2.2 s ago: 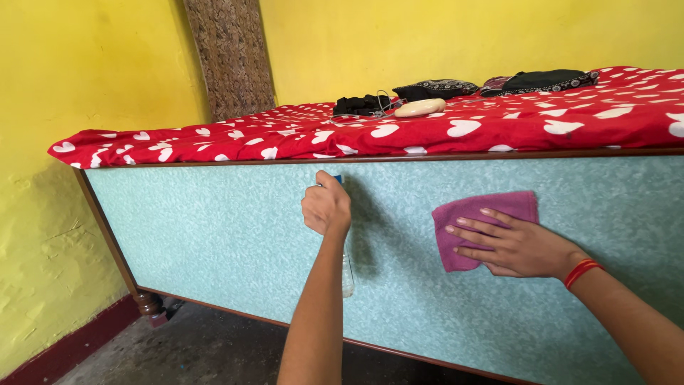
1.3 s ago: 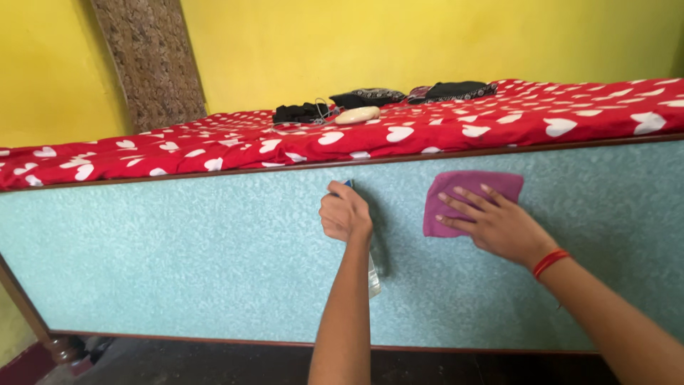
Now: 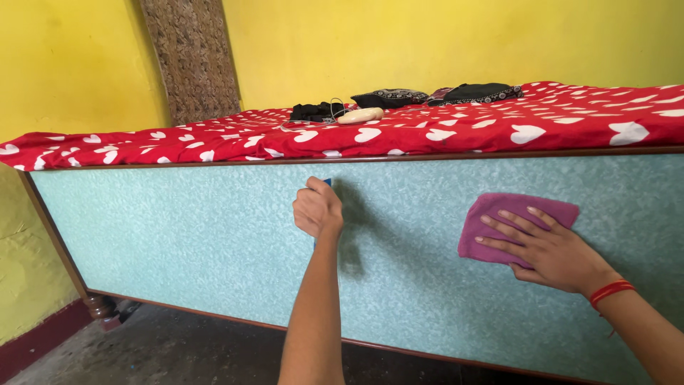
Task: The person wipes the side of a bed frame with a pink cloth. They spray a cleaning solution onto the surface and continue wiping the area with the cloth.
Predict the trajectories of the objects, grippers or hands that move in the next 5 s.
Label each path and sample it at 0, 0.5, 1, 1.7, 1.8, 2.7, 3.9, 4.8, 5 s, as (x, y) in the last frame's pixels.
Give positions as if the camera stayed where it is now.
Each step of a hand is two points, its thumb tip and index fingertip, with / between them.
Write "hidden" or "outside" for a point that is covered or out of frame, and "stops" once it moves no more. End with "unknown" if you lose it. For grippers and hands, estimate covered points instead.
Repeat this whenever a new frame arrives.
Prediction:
pink cloth: (514, 228) (518, 225) (578, 212) (575, 216) (574, 215) (614, 214) (423, 276) (393, 279) (408, 269)
clear spray bottle with blue nozzle: (332, 230) (365, 250) (421, 254) (420, 255) (427, 264) (482, 261) (387, 300) (417, 279) (468, 275)
left hand: (307, 182)/(321, 200) (336, 175)/(345, 194) (388, 177)/(406, 200) (396, 174)/(404, 197) (404, 174)/(411, 196) (450, 173)/(468, 200) (402, 249)/(393, 231) (408, 227)/(381, 224) (396, 231)/(374, 219)
right hand: (504, 271)/(478, 236) (511, 268)/(477, 232) (559, 255)/(542, 220) (558, 256)/(533, 218) (557, 253)/(531, 216) (612, 251)/(583, 218) (406, 245)/(397, 232) (397, 265)/(402, 220) (450, 256)/(448, 221)

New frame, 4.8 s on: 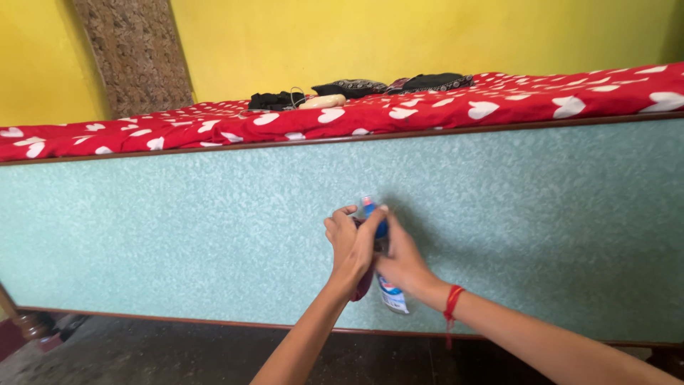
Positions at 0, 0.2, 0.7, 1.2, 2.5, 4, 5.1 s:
pink cloth: (363, 267) (377, 256) (403, 287) (413, 288) (444, 292) (439, 290) (464, 302)
clear spray bottle with blue nozzle: (387, 265) (436, 258) (571, 233) (579, 235) outside outside outside
left hand: (377, 214)/(350, 212) (365, 218)/(342, 208) (409, 262)/(405, 240) (422, 264)/(418, 251) (453, 265)/(452, 253) (433, 273)/(435, 259) (464, 282)/(461, 268)
right hand: (367, 252)/(370, 207) (418, 241)/(415, 206) (534, 176)/(541, 185) (546, 177)/(549, 184) outside outside outside

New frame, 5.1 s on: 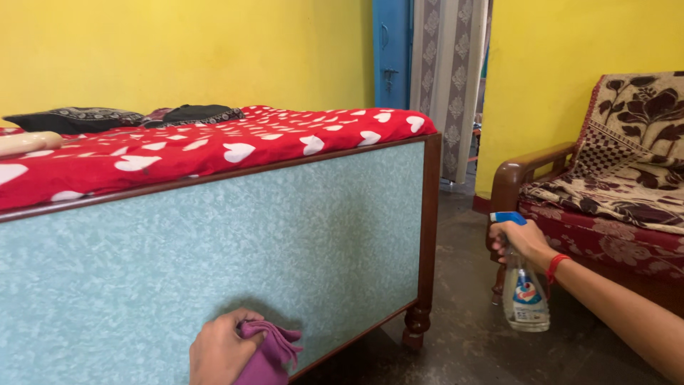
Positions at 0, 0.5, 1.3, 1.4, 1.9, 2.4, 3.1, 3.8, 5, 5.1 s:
pink cloth: (267, 355) (247, 366) outside outside outside outside outside outside outside outside
clear spray bottle with blue nozzle: (520, 279) (471, 311) (309, 351) (277, 365) outside outside outside outside outside outside
left hand: (263, 333)/(257, 317) (246, 338)/(245, 323) outside/(142, 381) outside outside outside outside outside outside outside
right hand: (493, 232)/(495, 238) (445, 265)/(448, 275) (282, 300)/(284, 306) (252, 309)/(252, 314) (84, 384)/outside outside outside outside outside outside

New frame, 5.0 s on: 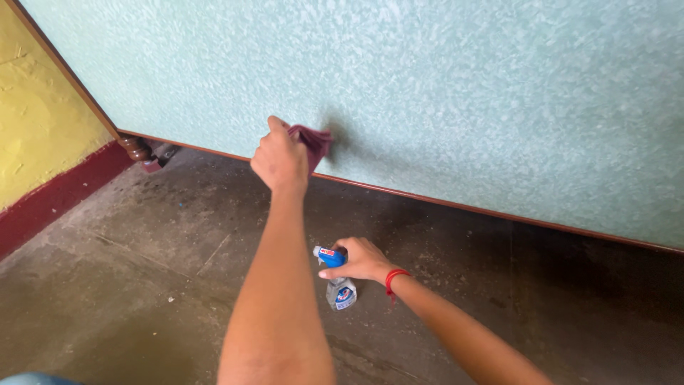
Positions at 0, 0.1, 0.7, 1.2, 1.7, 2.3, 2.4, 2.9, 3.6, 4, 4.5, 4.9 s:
pink cloth: (312, 147) (315, 143) (325, 107) (389, 11) outside outside outside outside outside (347, 96) outside (309, 76)
clear spray bottle with blue nozzle: (339, 281) (337, 283) (315, 303) hidden hidden hidden hidden hidden hidden hidden hidden hidden
left hand: (293, 134)/(281, 132) (296, 128)/(286, 128) (325, 66)/(312, 59) outside/(318, 3) outside (448, 40)/outside (443, 52)/outside (354, 28)/outside (268, 61)/(242, 12) (251, 101)/(222, 61) (254, 126)/(231, 62) (257, 127)/(237, 69)
right hand: (324, 278)/(334, 254) (324, 277)/(333, 251) (343, 116)/(365, 47) outside outside (444, 32)/outside (453, 17)/outside (478, 37)/outside outside (339, 141)/(306, 111) (235, 13)/outside (308, 120)/(274, 92)

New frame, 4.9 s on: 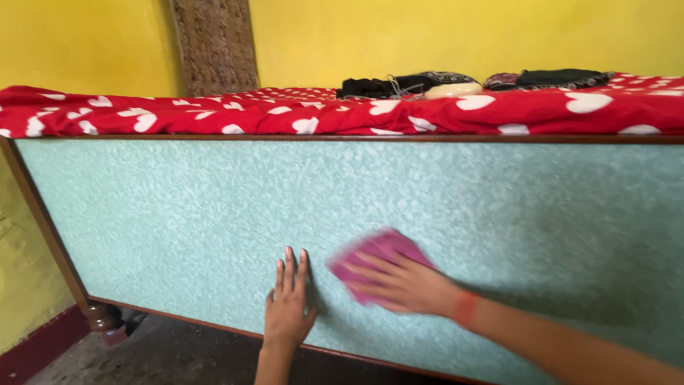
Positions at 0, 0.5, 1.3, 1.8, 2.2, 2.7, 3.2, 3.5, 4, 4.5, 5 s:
pink cloth: (382, 267) (458, 189) (527, 261) (285, 248) (471, 285) (279, 212) (490, 264) (338, 178) (402, 314) (311, 176) (443, 314)
left hand: (312, 307)/(301, 253) (340, 312)/(275, 260) (337, 314)/(264, 282) (338, 312)/(265, 282) (334, 314)/(262, 284) (339, 314)/(265, 284) (333, 312)/(262, 285) (336, 314)/(264, 284) (333, 314)/(261, 285) (330, 310)/(258, 282) (328, 310)/(256, 283)
right hand: (379, 307)/(349, 283) (459, 225)/(423, 215) (545, 284)/(490, 295) (292, 279)/(260, 259) (485, 314)/(439, 313) (297, 239)/(262, 227) (501, 287)/(460, 294) (339, 218)/(312, 196) (407, 349)/(374, 327) (312, 218)/(288, 196) (454, 343)/(422, 328)

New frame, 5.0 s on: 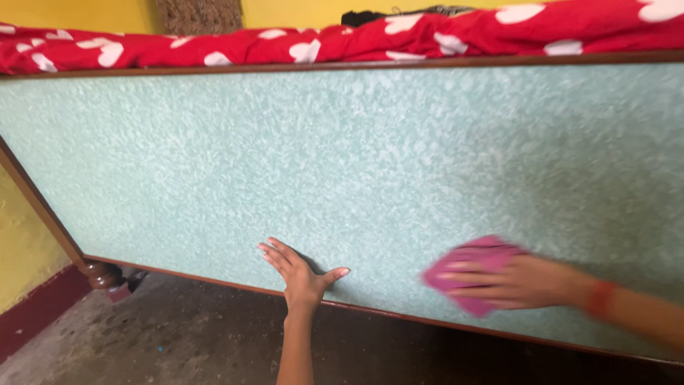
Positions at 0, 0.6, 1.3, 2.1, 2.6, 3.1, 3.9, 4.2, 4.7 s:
pink cloth: (478, 275) (286, 187) (432, 113) (566, 166) (311, 221) (501, 303) (254, 279) (436, 310) (406, 310)
left hand: (349, 270)/(269, 242) (351, 272)/(272, 241) (350, 271)/(272, 241) (352, 272)/(272, 243) (346, 278)/(267, 244) (314, 265)/(270, 231) (288, 233)/(254, 223) (283, 237)/(256, 223) (321, 262)/(259, 227)
right hand: (490, 305)/(453, 289) (291, 203)/(259, 185) (417, 165)/(394, 129) (571, 200)/(512, 199) (312, 253)/(281, 228) (514, 327)/(467, 317) (285, 294)/(256, 287) (453, 328)/(414, 324) (416, 321)/(378, 318)

